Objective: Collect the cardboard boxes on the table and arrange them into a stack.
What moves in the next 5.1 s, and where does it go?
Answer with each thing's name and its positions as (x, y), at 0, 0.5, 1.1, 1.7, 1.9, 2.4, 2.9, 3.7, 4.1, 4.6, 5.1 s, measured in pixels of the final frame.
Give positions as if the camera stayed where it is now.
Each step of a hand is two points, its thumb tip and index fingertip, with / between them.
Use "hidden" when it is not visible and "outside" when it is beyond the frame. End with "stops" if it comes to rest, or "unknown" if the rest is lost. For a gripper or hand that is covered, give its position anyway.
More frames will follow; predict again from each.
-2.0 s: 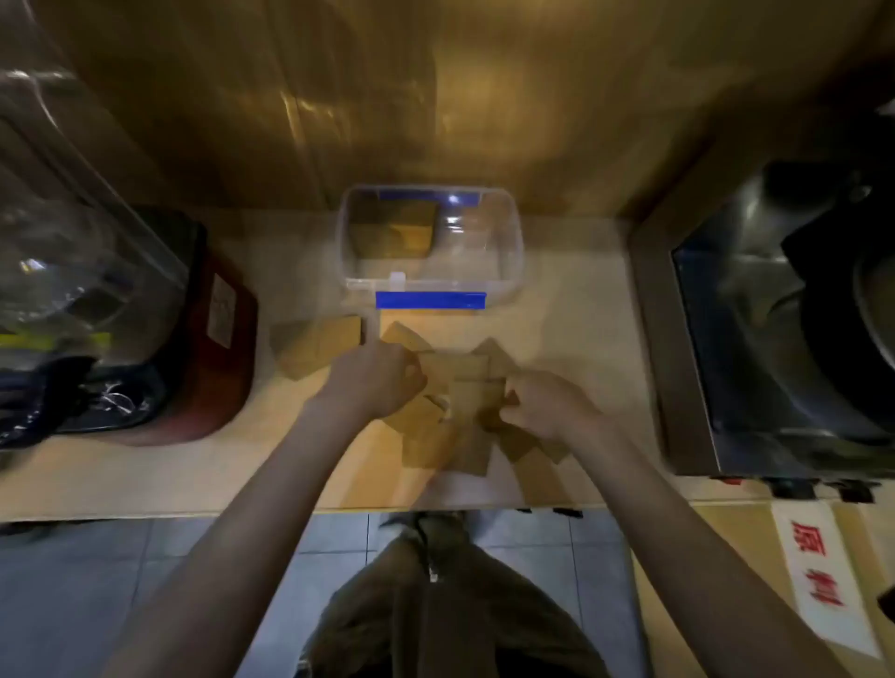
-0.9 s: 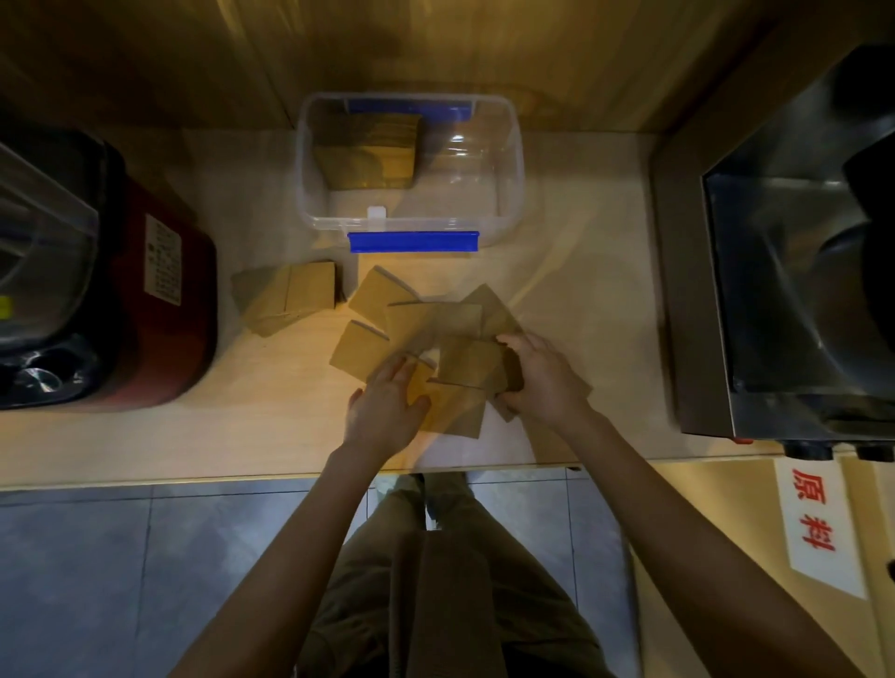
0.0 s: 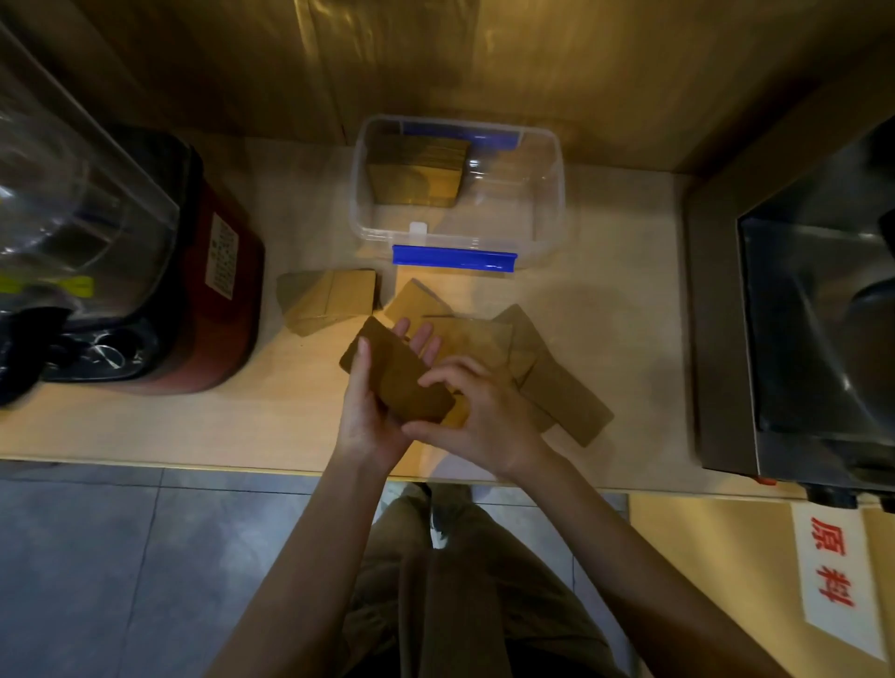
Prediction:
brown cardboard sleeve stack: (399, 370) (363, 379) (338, 400) (326, 426) (327, 428) (341, 421) (389, 408) (406, 416) (445, 408) (452, 410) (440, 402)
flat brown cardboard sleeve: (468, 340) (451, 338) (416, 342) (397, 362) (402, 353) (355, 378) hidden hidden hidden hidden hidden
flat brown cardboard sleeve: (459, 423) (459, 423) (459, 423) (459, 423) (459, 423) (462, 416) (466, 408) (473, 389) (548, 387) (549, 392) (461, 349)
flat brown cardboard sleeve: (568, 400) (568, 400) (568, 400) (568, 400) (568, 400) (568, 400) (568, 400) (568, 400) (568, 400) (564, 401) (476, 358)
left hand: (372, 336)/(417, 318) (298, 336)/(380, 316) (272, 358)/(350, 340) (259, 387)/(337, 363) (269, 388)/(340, 367) (306, 364)/(378, 343) (365, 365)/(401, 357) (387, 368)/(420, 364) (441, 359)/(464, 360) (450, 360)/(473, 362) (425, 352)/(471, 343)
right hand: (407, 428)/(418, 384) (470, 363)/(469, 307) (410, 372)/(431, 332) (405, 396)/(422, 355) (400, 383)/(424, 341) (350, 422)/(377, 368) (432, 401)/(438, 391) (482, 417)/(498, 380) (557, 421)/(581, 388) (560, 428)/(589, 384) (464, 396)/(501, 340)

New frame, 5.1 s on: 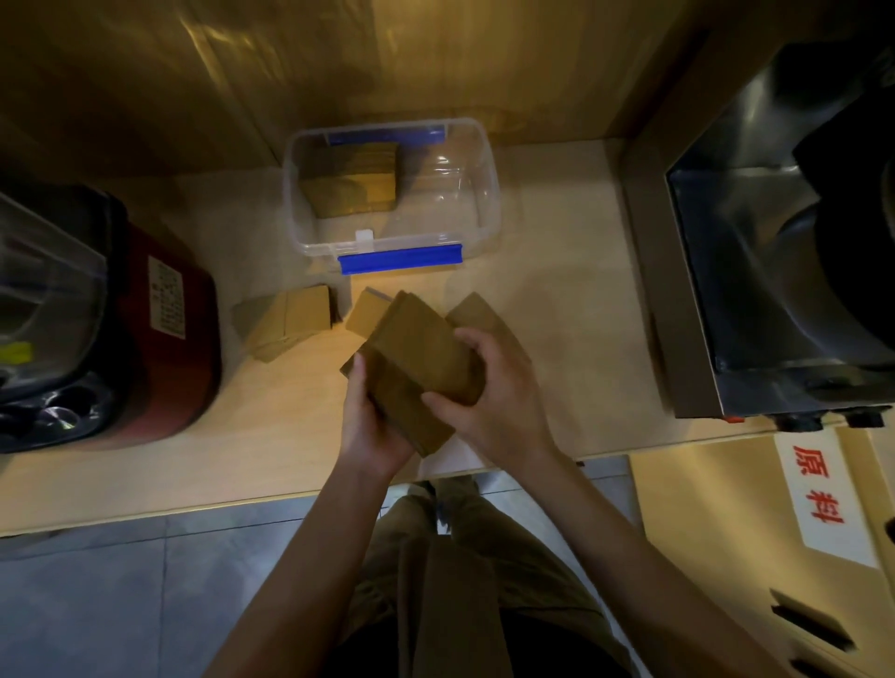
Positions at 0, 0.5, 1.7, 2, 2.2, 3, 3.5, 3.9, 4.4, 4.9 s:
brown cardboard sleeve stack: (399, 401) (396, 383) (384, 387) (377, 399) (383, 387) (381, 402) (367, 399) (334, 400) (314, 409) (311, 404)
flat brown cardboard sleeve: (485, 323) (485, 323) (442, 321) (390, 361) (389, 376) hidden hidden hidden hidden hidden
flat brown cardboard sleeve: (491, 383) (491, 383) (491, 383) (491, 383) (491, 383) (482, 367) (473, 353) (406, 318) (384, 323) (386, 325)
left hand: (370, 355)/(422, 339) (384, 353)/(414, 342) (356, 345)/(392, 338) (342, 348)/(397, 337) (334, 355)/(397, 344) (346, 358)/(390, 350) (330, 352)/(373, 346) (289, 360)/(336, 349) (269, 371)/(315, 359) (264, 366)/(311, 354)
right hand: (422, 392)/(451, 330) (390, 417)/(411, 368) (431, 357)/(459, 314) (383, 402)/(407, 348) (382, 414)/(410, 352) (486, 397)/(504, 352) (472, 381)/(496, 335) (410, 348)/(430, 295) (391, 355)/(406, 296) (389, 361)/(407, 300)

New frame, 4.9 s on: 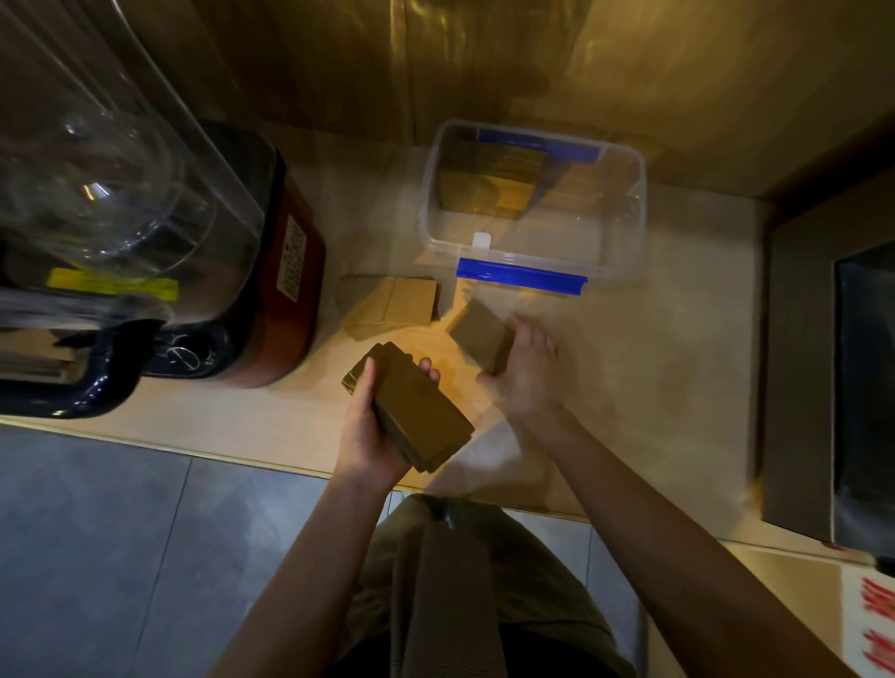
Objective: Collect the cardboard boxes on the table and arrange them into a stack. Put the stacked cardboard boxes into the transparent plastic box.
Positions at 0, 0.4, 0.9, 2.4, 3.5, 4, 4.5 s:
brown cardboard sleeve stack: (410, 407) (429, 404) (452, 398) (515, 385) (512, 373) (468, 356) (388, 300)
left hand: (376, 357)/(420, 356) (388, 357)/(442, 351) (447, 382)/(477, 349) (481, 401)/(473, 362) (474, 382)/(465, 347) (426, 368)/(428, 354) (339, 309)/(331, 303)
right hand: (477, 374)/(510, 317) (470, 386)/(511, 326) (456, 442)/(476, 389) (532, 405)/(549, 369) (542, 394)/(560, 359) (505, 362)/(513, 345) (424, 293)/(432, 282)

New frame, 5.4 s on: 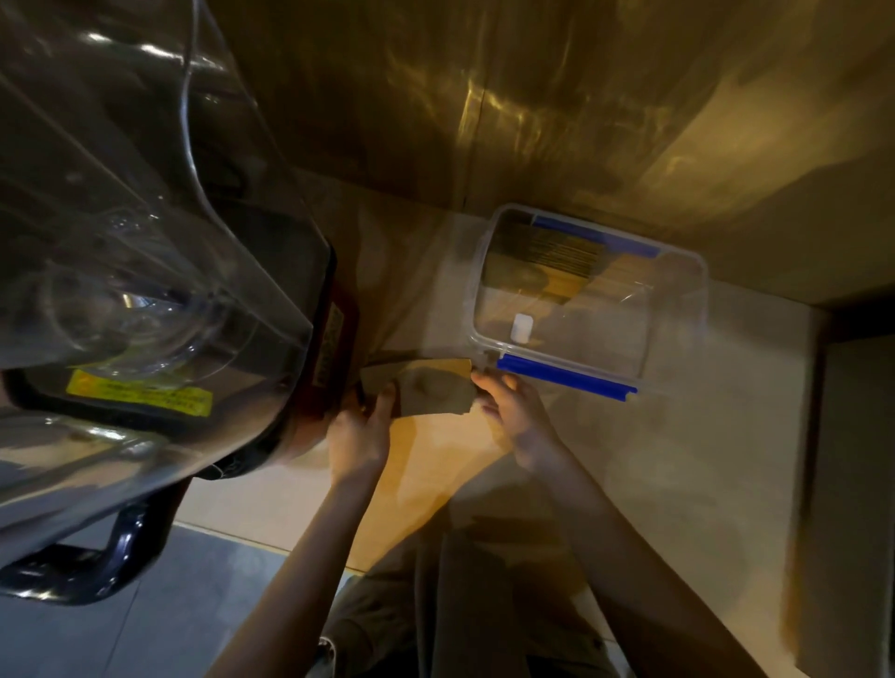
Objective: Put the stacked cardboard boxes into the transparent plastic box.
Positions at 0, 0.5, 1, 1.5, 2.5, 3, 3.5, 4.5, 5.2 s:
brown cardboard sleeve stack: (417, 387) (423, 392) (489, 443) (548, 478) (535, 474) (536, 468) (542, 439) (553, 295) (547, 290)
small pile of cardboard sleeves: (414, 396) (420, 401) (486, 423) hidden hidden hidden hidden hidden hidden
left hand: (385, 384)/(365, 387) (410, 393)/(384, 391) (465, 459)/(444, 413) (514, 493)/(505, 433) (504, 494)/(484, 427) (504, 485)/(491, 424) (507, 449)/(497, 402) (510, 307)/(505, 251) (495, 294)/(500, 228)
right hand: (474, 375)/(471, 378) (449, 391)/(447, 376) (509, 465)/(517, 416) (565, 508)/(588, 458) (553, 506)/(583, 453) (560, 501)/(588, 454) (572, 467)/(587, 418) (564, 337)/(581, 296) (545, 321)/(567, 285)

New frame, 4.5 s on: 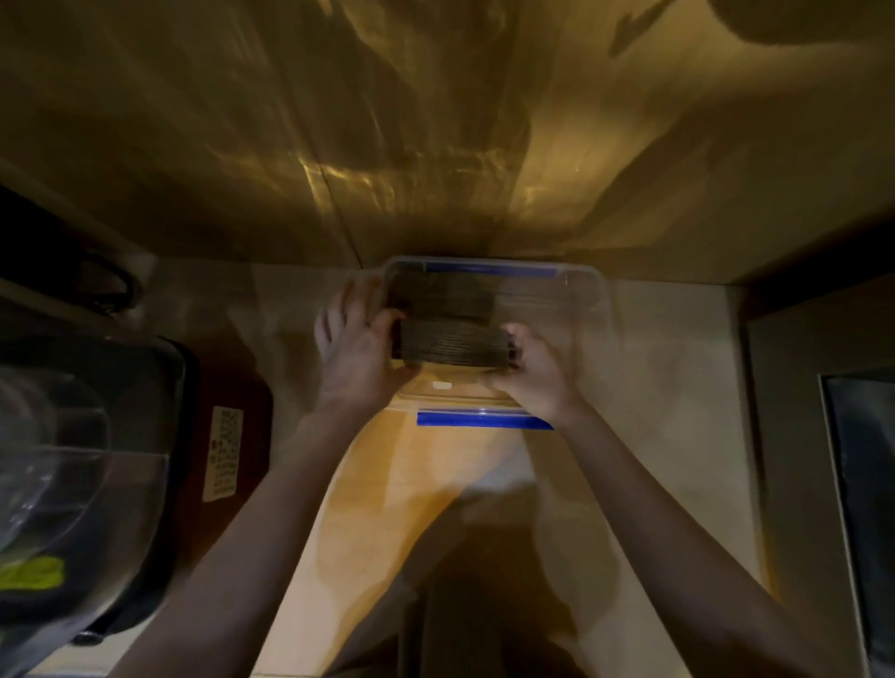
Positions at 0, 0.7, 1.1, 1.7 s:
left hand: (414, 363)/(398, 307) (401, 350)/(390, 284) (417, 355)/(391, 287) (422, 362)/(386, 282)
right hand: (477, 381)/(487, 333) (456, 368)/(474, 324) (492, 302)/(468, 313) (558, 293)/(527, 293)

